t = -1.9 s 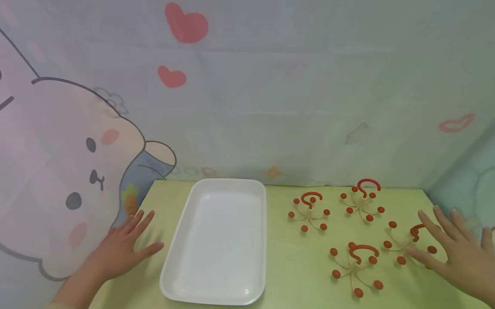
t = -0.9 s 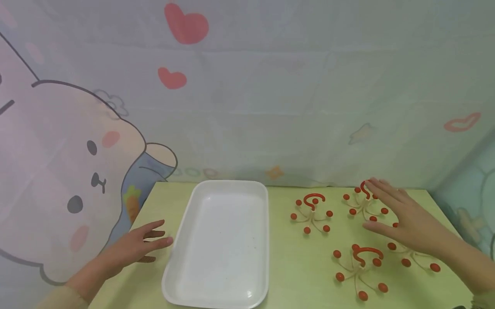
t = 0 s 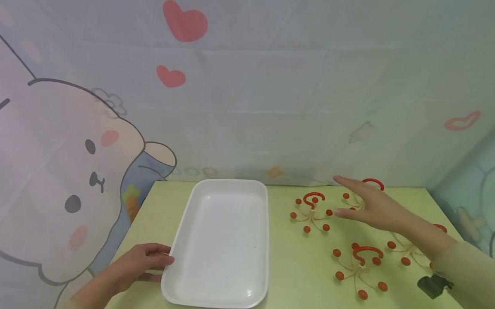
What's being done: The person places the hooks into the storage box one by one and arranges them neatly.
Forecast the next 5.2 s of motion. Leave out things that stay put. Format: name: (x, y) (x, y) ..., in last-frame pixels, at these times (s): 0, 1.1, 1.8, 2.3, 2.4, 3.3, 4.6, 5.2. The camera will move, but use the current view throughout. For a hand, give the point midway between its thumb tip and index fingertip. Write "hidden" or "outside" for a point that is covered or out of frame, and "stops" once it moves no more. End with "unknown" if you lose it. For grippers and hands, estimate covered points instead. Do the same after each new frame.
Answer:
red and cream multi-arm hook: (312, 214) (312, 214) (311, 215) (310, 213) (309, 213) (284, 199) (224, 206) (220, 206)
right hand: (328, 193) (312, 191) (307, 193) (307, 193) (306, 192) (282, 179) (220, 183) (215, 186)

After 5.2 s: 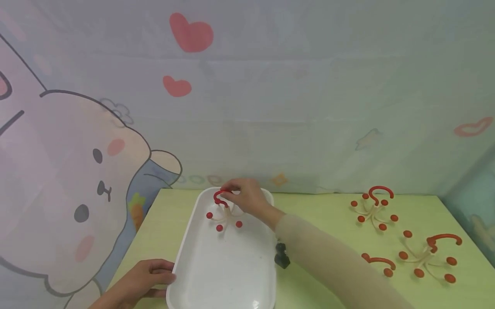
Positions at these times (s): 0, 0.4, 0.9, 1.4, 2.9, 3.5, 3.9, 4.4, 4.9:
right hand: (221, 191) (219, 191) (219, 192) (219, 193) (297, 206) (338, 223) (357, 239) (367, 251) (369, 254)

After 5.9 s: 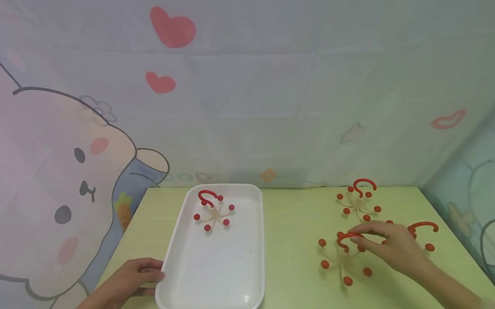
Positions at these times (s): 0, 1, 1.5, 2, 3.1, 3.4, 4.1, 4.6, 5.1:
red and cream multi-arm hook: (344, 257) (278, 212) (253, 206) (242, 206) (240, 213) stops
right hand: (342, 232) (277, 189) (250, 183) (237, 184) (234, 192) (233, 192) (237, 192) (236, 192) (248, 191)

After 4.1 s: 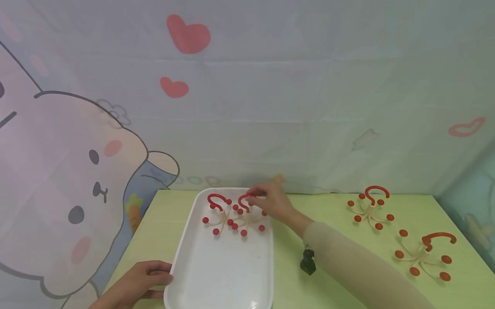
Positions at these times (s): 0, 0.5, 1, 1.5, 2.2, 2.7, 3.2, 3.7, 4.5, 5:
right hand: (245, 196) (244, 196) (256, 195) (278, 197) (328, 191) (355, 186) (366, 183) (365, 185) stops

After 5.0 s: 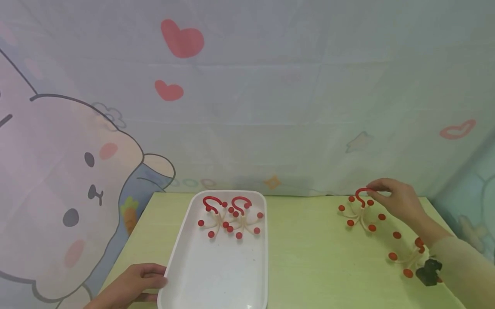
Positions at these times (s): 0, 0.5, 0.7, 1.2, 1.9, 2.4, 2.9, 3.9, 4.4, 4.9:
red and cream multi-arm hook: (361, 212) (348, 211) (341, 211) (319, 216) (277, 225) (243, 241) (220, 251) (207, 255) (206, 258) (205, 259)
right hand: (358, 189) (346, 187) (339, 188) (316, 191) (271, 200) (237, 213) (214, 222) (198, 231) (196, 234) (197, 237)

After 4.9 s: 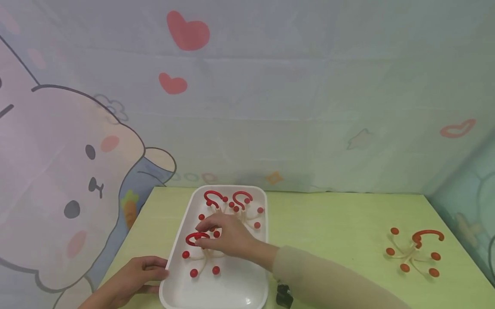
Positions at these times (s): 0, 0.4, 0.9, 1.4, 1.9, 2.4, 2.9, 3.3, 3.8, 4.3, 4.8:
right hand: (199, 231) (211, 227) (234, 219) (263, 214) (296, 209) (328, 205) (352, 205) (371, 207) (394, 210) (410, 216) (412, 220)

